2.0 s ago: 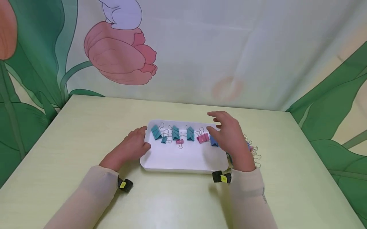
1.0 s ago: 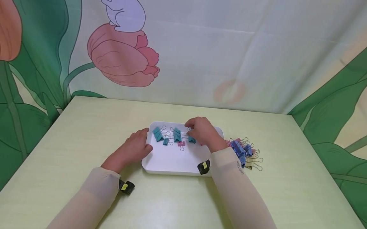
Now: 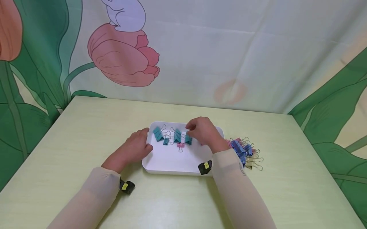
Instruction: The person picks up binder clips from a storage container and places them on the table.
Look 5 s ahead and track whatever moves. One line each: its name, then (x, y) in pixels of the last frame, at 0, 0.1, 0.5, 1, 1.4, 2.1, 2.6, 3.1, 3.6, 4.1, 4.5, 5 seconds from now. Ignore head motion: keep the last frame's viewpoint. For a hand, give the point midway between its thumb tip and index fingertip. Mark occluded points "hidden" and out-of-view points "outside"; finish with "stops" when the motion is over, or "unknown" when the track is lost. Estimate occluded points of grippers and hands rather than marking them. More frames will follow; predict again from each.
large teal binder clip: (189, 139) (187, 138) (185, 137) (190, 152) (190, 152) (190, 152) (194, 148) (204, 140) (230, 133) (257, 135) (258, 152) (252, 156)
right hand: (182, 130) (182, 129) (182, 130) (184, 131) (189, 136) (189, 144) (193, 141) (205, 136) (231, 130) (252, 131) (251, 141) (244, 144)

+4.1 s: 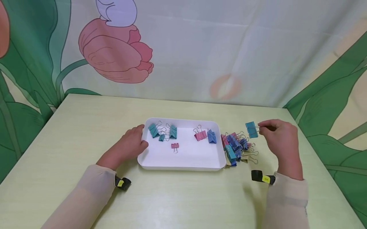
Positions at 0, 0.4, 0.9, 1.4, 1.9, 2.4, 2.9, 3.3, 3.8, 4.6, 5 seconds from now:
large teal binder clip: (252, 130) (253, 147) (247, 150) stops
small pink binder clip: (175, 146) (175, 146) (175, 146) (175, 146) (175, 146) (175, 146) (175, 146) (172, 148) (170, 152) (173, 152) (185, 146)
right hand: (247, 125) (246, 135) (239, 139) (240, 137) (228, 131) (190, 131) (169, 141) (170, 144) (167, 147) (172, 148) (185, 143)

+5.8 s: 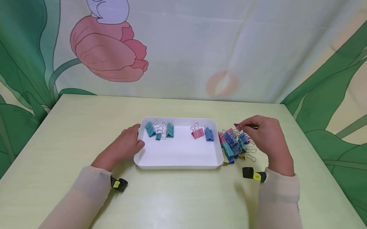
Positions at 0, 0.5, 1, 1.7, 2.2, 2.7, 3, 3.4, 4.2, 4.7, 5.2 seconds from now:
small pink binder clip: (238, 127) (245, 133) (249, 138) hidden hidden hidden hidden hidden hidden hidden hidden
large teal binder clip: (170, 130) (170, 130) (170, 130) (170, 130) (170, 130) (170, 130) (170, 130) (169, 134) (172, 133) (175, 129) (219, 131)
right hand: (231, 126) (235, 129) (237, 127) (227, 123) (202, 120) (168, 119) (164, 120) (159, 123) (170, 123) (177, 120) (219, 123)

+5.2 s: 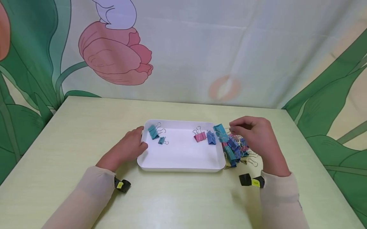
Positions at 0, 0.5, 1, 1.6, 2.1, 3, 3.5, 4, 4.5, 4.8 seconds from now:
large teal binder clip: (221, 134) (240, 154) (244, 167) (243, 170) stops
right hand: (221, 126) (238, 144) (241, 156) (239, 159) (246, 159) (240, 150) (189, 138) (165, 128) (161, 134) (159, 137)

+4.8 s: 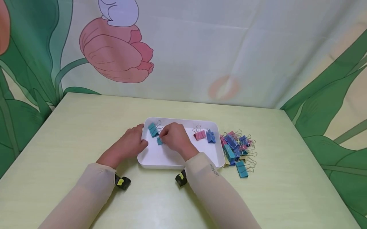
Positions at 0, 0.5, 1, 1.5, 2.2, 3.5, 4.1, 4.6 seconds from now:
small teal binder clip: (159, 141) (162, 140) (174, 133) (211, 135) (254, 142) (245, 151) hidden hidden
right hand: (159, 135) (161, 135) (174, 130) (210, 132) (247, 137) (238, 144) (203, 132) (167, 116)

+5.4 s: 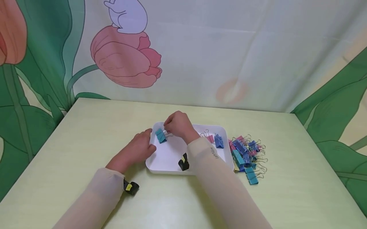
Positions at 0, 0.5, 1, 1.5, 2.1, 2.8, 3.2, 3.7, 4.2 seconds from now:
large teal binder clip: (161, 135) (162, 137) (164, 134) (182, 136) (213, 138) (244, 136) (254, 137) (257, 141) (258, 144)
right hand: (163, 126) (164, 126) (170, 124) (188, 128) (218, 130) (247, 129) (254, 129) (255, 133) (254, 135)

